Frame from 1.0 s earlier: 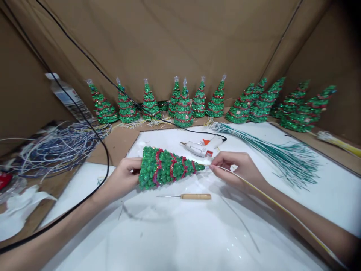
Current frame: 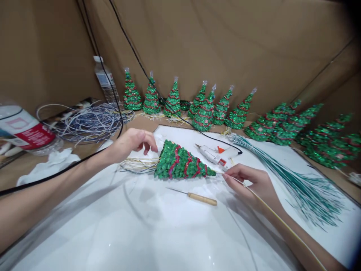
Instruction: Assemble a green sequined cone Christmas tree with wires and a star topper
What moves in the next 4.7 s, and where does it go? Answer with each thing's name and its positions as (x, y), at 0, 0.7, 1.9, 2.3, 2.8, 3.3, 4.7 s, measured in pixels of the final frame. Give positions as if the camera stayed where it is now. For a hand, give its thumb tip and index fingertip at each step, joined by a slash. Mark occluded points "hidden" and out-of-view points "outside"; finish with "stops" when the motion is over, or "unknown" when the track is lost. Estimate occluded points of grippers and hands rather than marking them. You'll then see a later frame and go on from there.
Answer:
thin yellow wire: (278, 216) (281, 214) (288, 221) (288, 220) (296, 219) (269, 170) (228, 176)
left hand: (147, 134)/(157, 154) (160, 178)/(153, 172) (164, 170)/(160, 164) (166, 166)/(163, 165) (163, 173)/(163, 165) (154, 169)/(152, 167) (164, 156)/(168, 161)
right hand: (226, 175)/(226, 180) (228, 174)/(229, 178) (230, 174)/(230, 179) (230, 175)/(230, 179) (226, 172)/(226, 175) (192, 154)/(195, 156) (178, 156)/(177, 160)

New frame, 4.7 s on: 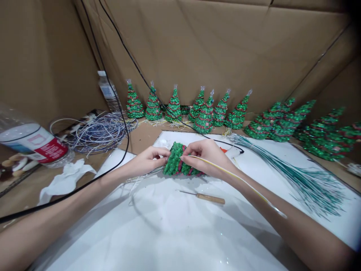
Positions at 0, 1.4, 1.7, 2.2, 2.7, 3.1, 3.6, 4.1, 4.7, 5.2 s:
thin yellow wire: (234, 175) (207, 162) (203, 158) (195, 158) (183, 154) (180, 156) (183, 155) (185, 155) (180, 158) (182, 155)
left hand: (173, 160)/(176, 165) (172, 160)/(174, 164) (171, 156)/(173, 163) (166, 162)/(169, 165) (163, 160)/(163, 166) (165, 161)/(167, 167) (164, 160)/(163, 166) stops
right hand: (186, 159)/(185, 163) (187, 161)/(179, 157) (189, 159)/(181, 154) (187, 158)/(180, 157) (187, 157)/(186, 159) (183, 153)/(182, 159) (190, 149)/(190, 153) (192, 149)/(198, 157) (184, 153)/(188, 161) (189, 152)/(189, 158)

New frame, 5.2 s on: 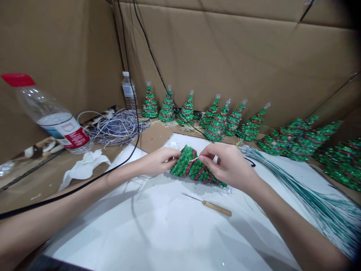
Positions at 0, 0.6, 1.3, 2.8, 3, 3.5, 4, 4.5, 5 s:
wooden-handled awl: (211, 205) (211, 205) (211, 205) (211, 207) (228, 185) (218, 163) (219, 163) (220, 160) (217, 158)
left hand: (176, 161)/(174, 166) (178, 161)/(178, 168) (179, 161)/(178, 168) (186, 164)/(184, 171) (185, 165)/(185, 172) (186, 166)/(182, 175) (186, 166)/(182, 174) (182, 166)/(181, 174) (181, 167)/(180, 175)
right hand: (202, 157)/(201, 163) (201, 158)/(199, 165) (195, 162)/(195, 164) (225, 214)/(222, 217) (223, 193)/(219, 191) (218, 158)/(210, 161) (219, 160)/(211, 162) (220, 157)/(213, 158) (220, 155)/(214, 157)

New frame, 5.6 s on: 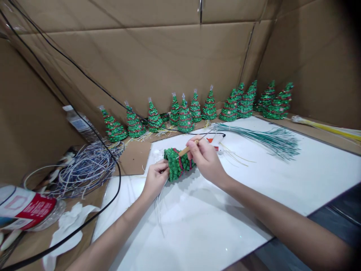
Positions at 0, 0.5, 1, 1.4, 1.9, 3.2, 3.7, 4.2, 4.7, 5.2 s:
wooden-handled awl: (192, 145) (197, 141) (191, 146) (191, 146) (189, 147) (187, 144) (187, 145) (194, 141) (204, 144) (191, 135)
left hand: (173, 168)/(177, 175) (175, 167)/(179, 172) (175, 167)/(178, 173) (176, 166)/(178, 174) (174, 167)/(176, 176) (176, 168)/(179, 175) (174, 169)/(175, 178) (175, 167)/(179, 172) (180, 165)/(178, 171) (177, 163)/(174, 169)
right hand: (191, 142)/(189, 148) (192, 140)/(190, 145) (190, 142)/(188, 147) (187, 145)/(186, 150) (185, 148)/(184, 152) (185, 141)/(185, 147) (182, 147)/(181, 151) (189, 141)/(188, 146) (200, 139)/(199, 147) (184, 138)/(186, 146)

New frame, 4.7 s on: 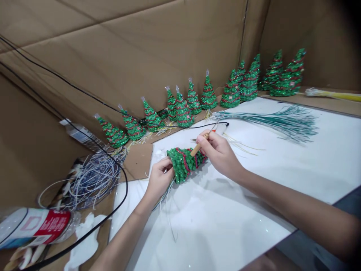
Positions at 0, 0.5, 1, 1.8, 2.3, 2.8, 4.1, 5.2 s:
green sequined cone tree with red trim: (185, 162) (179, 164) (181, 162) (181, 163) (177, 166) (177, 166) (182, 161) (186, 160)
wooden-handled awl: (203, 141) (186, 136) (195, 131) (194, 141) (180, 150) (179, 151) (192, 161) (206, 178)
right hand: (198, 137)/(199, 145) (179, 140)/(183, 148) (187, 130)/(186, 137) (184, 143)/(182, 147) (173, 155)/(175, 158) (173, 151)/(178, 156) (193, 159)/(201, 167) (209, 174)/(210, 177)

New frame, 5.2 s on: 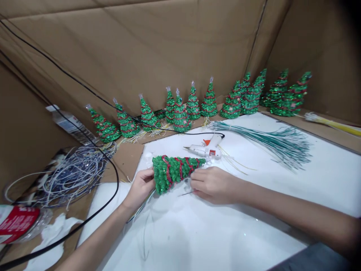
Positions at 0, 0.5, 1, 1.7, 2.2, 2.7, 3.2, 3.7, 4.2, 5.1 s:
wooden-handled awl: (192, 192) (204, 189) stops
white hot glue gun: (207, 150) (208, 150) (214, 146) (207, 167) (206, 166) (206, 166) (206, 165) (207, 166) (203, 159) (190, 145)
left hand: (167, 180)/(164, 185) (152, 172)/(157, 176) (158, 175)/(161, 186) (160, 176)/(164, 175) (159, 177)/(157, 182) (159, 177)/(158, 182) (159, 176)/(160, 180) (160, 177)/(164, 176) (161, 178)/(161, 180) (162, 180)/(161, 181)
right hand: (195, 190)/(196, 192) (220, 143)/(206, 142) (214, 143)/(214, 141) (210, 163)/(211, 163) (211, 161)/(213, 164) (211, 162)/(213, 164) (209, 163)/(213, 164) (212, 161)/(213, 163) (204, 161)/(210, 162) (201, 147)/(205, 143)

